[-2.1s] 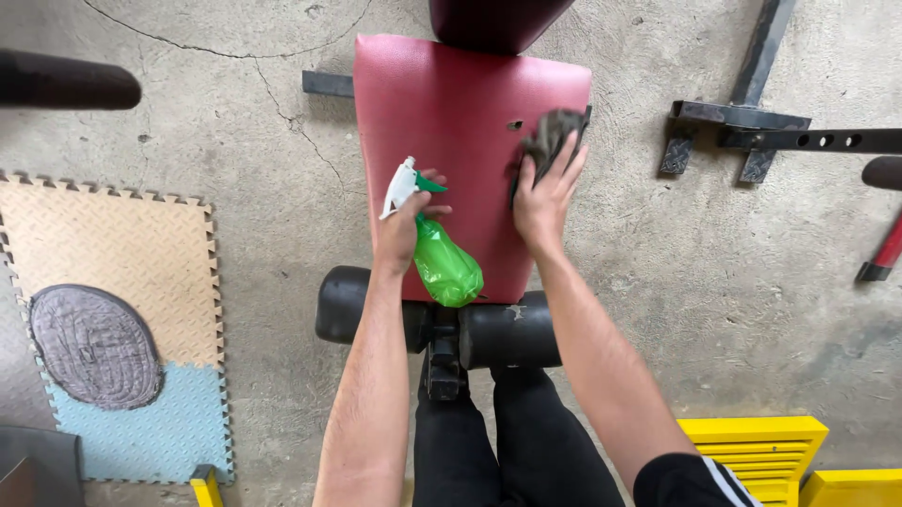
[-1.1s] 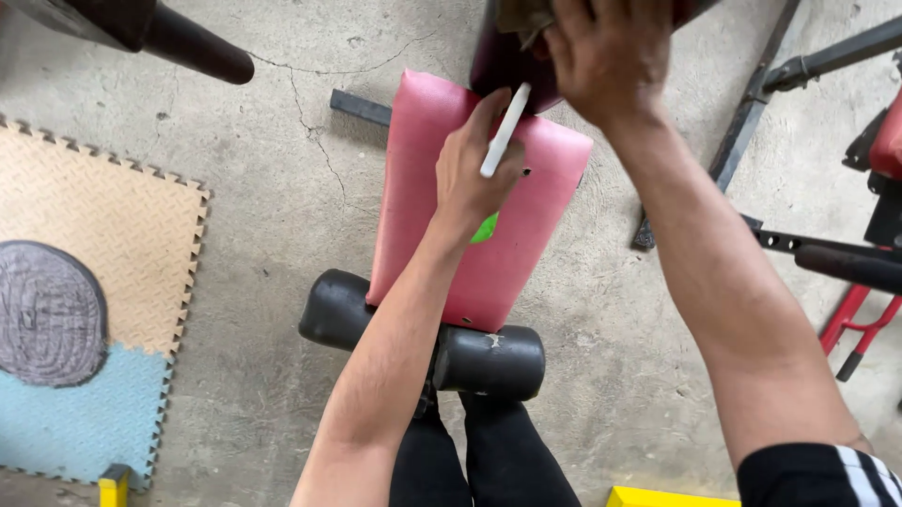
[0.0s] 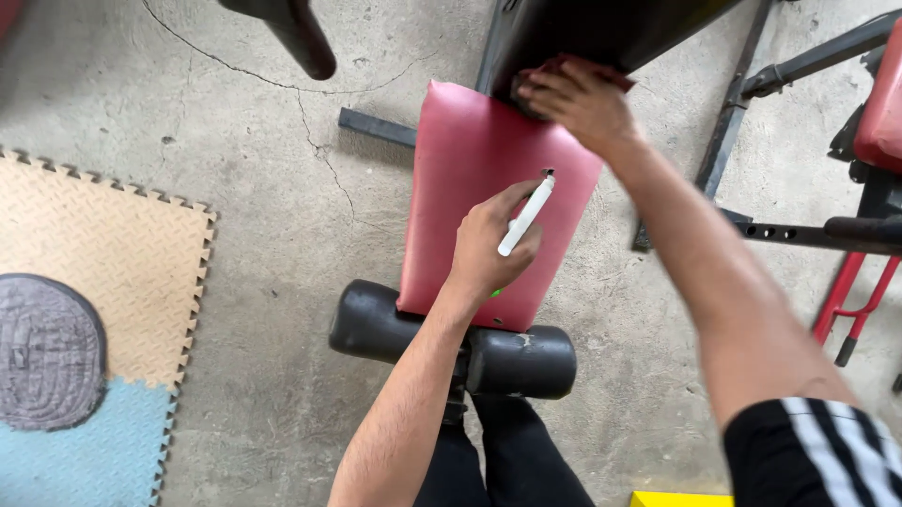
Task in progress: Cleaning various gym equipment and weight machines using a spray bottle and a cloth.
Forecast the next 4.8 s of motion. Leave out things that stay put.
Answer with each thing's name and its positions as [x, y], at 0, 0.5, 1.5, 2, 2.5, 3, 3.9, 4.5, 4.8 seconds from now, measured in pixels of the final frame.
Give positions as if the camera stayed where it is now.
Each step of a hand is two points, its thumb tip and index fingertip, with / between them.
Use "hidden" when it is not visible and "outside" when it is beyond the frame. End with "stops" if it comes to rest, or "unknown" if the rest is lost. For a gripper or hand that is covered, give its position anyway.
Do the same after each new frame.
green spray bottle with white nozzle: [513, 237] [491, 236] [590, 158] [688, 220] [689, 141] [718, 217] outside hidden hidden
dark brown and maroon cleaning cloth: [564, 80] [547, 45] [540, 17] outside [555, 12] outside hidden hidden hidden
left hand: [529, 227]/[536, 179] [506, 221]/[509, 177] [623, 123]/[604, 68] [736, 158]/[750, 41] [726, 109]/[704, 22] [772, 163]/[741, 85] outside unknown
right hand: [567, 109]/[532, 94] [537, 73]/[503, 51] [567, 57]/[535, 33] outside [585, 62]/[551, 38] outside unknown

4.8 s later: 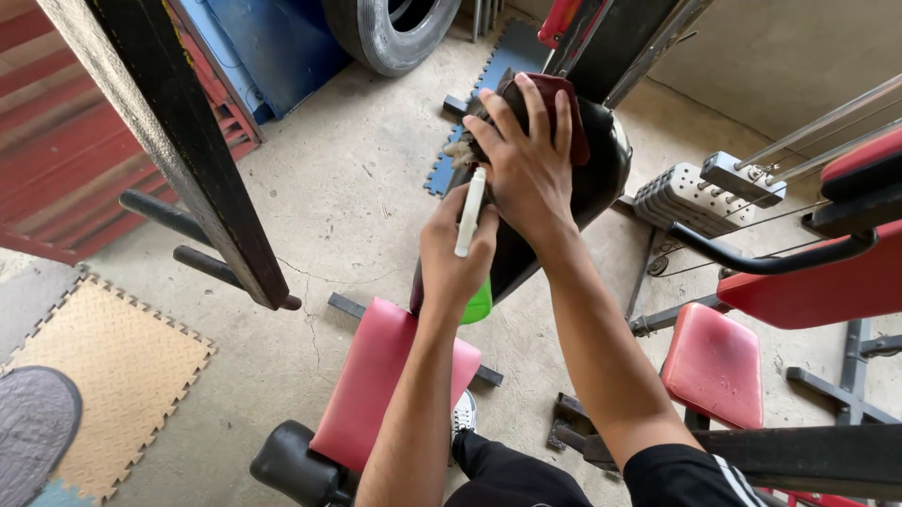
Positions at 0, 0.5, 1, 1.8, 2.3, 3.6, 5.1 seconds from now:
green spray bottle with white nozzle: [465, 242] [428, 262] [410, 288] [461, 313] [494, 315] outside outside
dark brown and maroon cleaning cloth: [524, 120] [514, 102] [435, 177] [592, 139] [553, 247] [649, 478] [595, 457]
left hand: [490, 208]/[485, 182] [447, 228]/[442, 205] [433, 254]/[432, 232] [491, 272]/[490, 262] [526, 277]/[516, 261] outside outside/[579, 483]
right hand: [484, 155]/[483, 112] [467, 145]/[483, 102] [442, 209]/[429, 172] [572, 166]/[611, 133] [536, 237]/[574, 230] [642, 500]/[663, 474] [591, 467]/[585, 455]

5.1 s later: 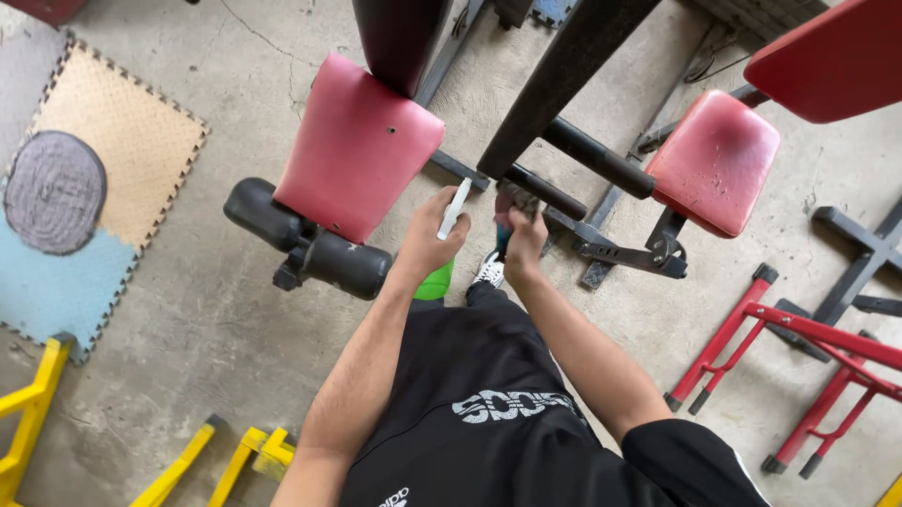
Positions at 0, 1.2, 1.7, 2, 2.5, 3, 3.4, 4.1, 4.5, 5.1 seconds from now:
green spray bottle with white nozzle: [445, 232] [396, 210] [409, 213] [427, 208] [436, 195] [478, 206] [496, 226] [496, 231] [364, 280] [83, 393]
dark brown and maroon cleaning cloth: [516, 206] [485, 167] [478, 131] [574, 13] outside [551, 122] [602, 182] [600, 182] [456, 219] [185, 242]
left hand: [465, 215]/[465, 195] [420, 190]/[418, 164] [439, 183]/[442, 166] [462, 173]/[465, 160] [479, 159]/[483, 141] [523, 179]/[523, 155] [537, 204]/[530, 185] [519, 203]/[502, 185] [368, 262]/[345, 242] [70, 370]/[51, 348]
right hand: [509, 213]/[508, 204] [482, 190]/[460, 154] [499, 112]/[520, 106] [509, 49]/[549, 31] outside [567, 166]/[560, 110] [607, 213]/[581, 187] [572, 202]/[555, 189] [487, 220]/[474, 205] [202, 214]/[171, 206]

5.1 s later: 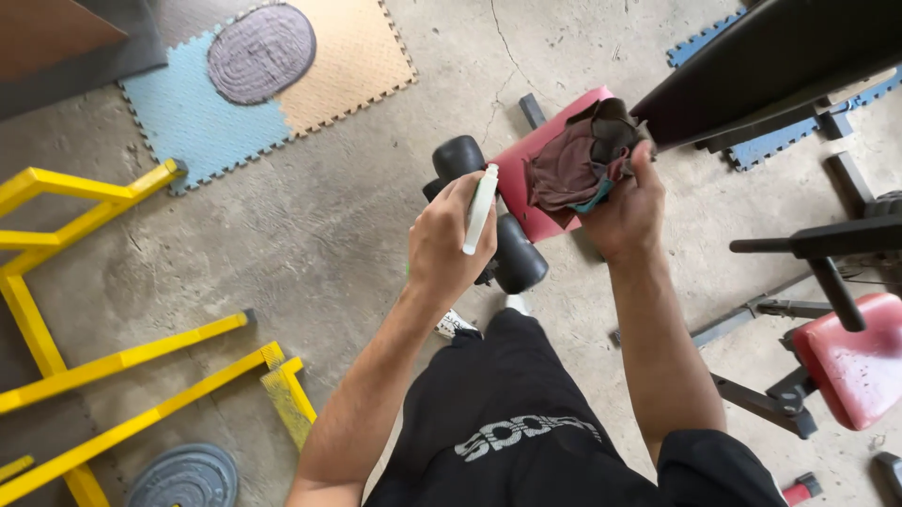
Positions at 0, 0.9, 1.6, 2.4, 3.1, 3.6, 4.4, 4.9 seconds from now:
green spray bottle with white nozzle: [475, 225] outside outside outside outside outside outside outside
dark brown and maroon cleaning cloth: [584, 159] outside outside outside outside outside outside outside
left hand: [491, 201]/[485, 175] outside outside outside outside outside outside outside
right hand: [643, 147]/[602, 126] outside outside outside outside outside outside outside

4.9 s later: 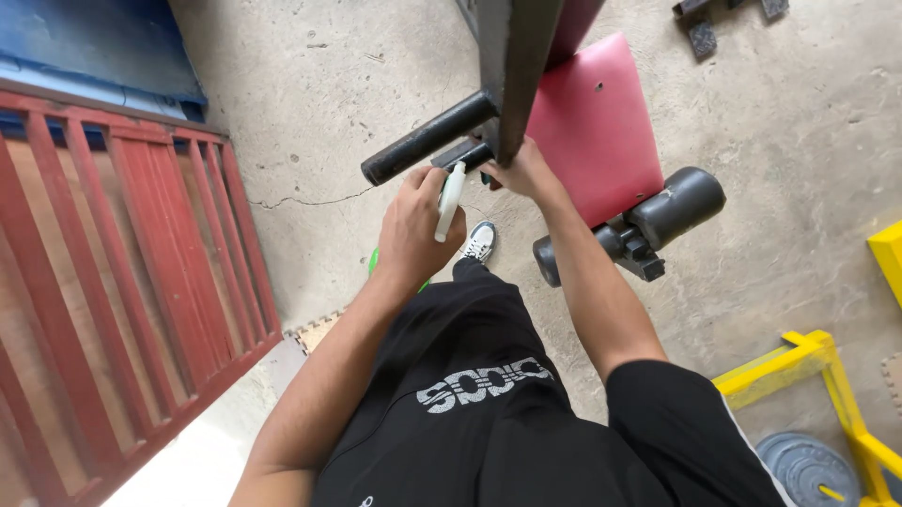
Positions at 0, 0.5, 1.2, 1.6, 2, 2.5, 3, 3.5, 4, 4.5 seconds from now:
green spray bottle with white nozzle: [444, 220] [373, 229] [333, 238] [382, 242] [410, 247] [426, 225] [408, 227] [308, 185] [264, 157] [267, 173]
dark brown and maroon cleaning cloth: [492, 172] [458, 186] [439, 182] [563, 146] [531, 131] [520, 129] [539, 89] [526, 1] [563, 34] [448, 89]
left hand: [454, 210]/[445, 178] [396, 209]/[407, 192] [349, 242]/[380, 209] [397, 251]/[437, 205] [425, 260]/[467, 206] [452, 223]/[485, 164] [431, 227]/[461, 157] [331, 191]/[387, 133] [287, 172]/[353, 136] [292, 180]/[320, 130]
right hand: [476, 161]/[483, 150] [474, 193]/[479, 154] [468, 193]/[455, 149] [520, 185]/[565, 137] [534, 125]/[519, 115] [518, 137]/[503, 128] [530, 86]/[513, 85] [472, 31]/outside [523, 49]/outside [441, 106]/[443, 69]

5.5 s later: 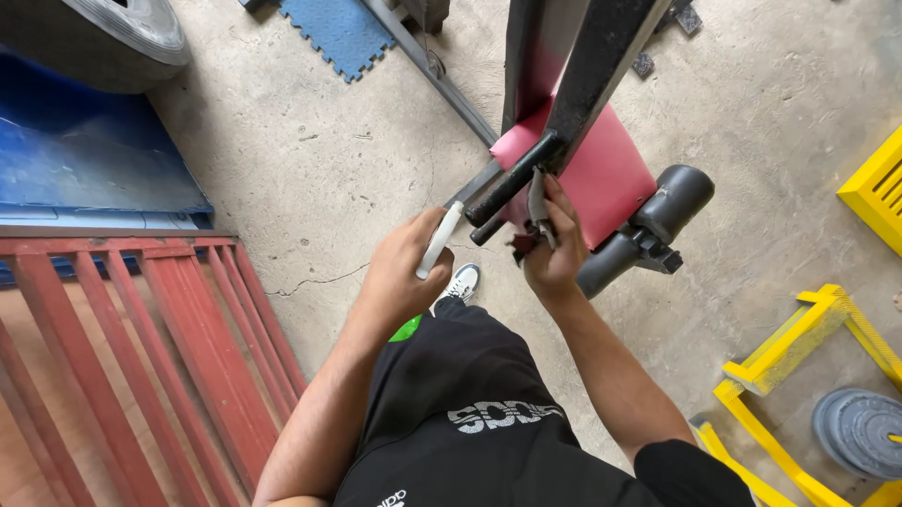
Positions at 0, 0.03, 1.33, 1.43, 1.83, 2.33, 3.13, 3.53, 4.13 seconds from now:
green spray bottle with white nozzle: [430, 259] [431, 258] [231, 57] [240, 25] outside outside outside outside outside
dark brown and maroon cleaning cloth: [536, 215] [537, 219] [408, 42] outside outside outside [517, 23] [492, 78] outside
left hand: [444, 259]/[448, 222] [445, 258]/[449, 222] [257, 51]/[277, 7] [267, 19]/outside outside outside outside outside outside
right hand: [515, 222]/[536, 205] [517, 224]/[540, 207] [415, 49]/[438, 31] [441, 9]/outside outside outside [501, 21]/[553, 30] [501, 68]/[527, 73] outside

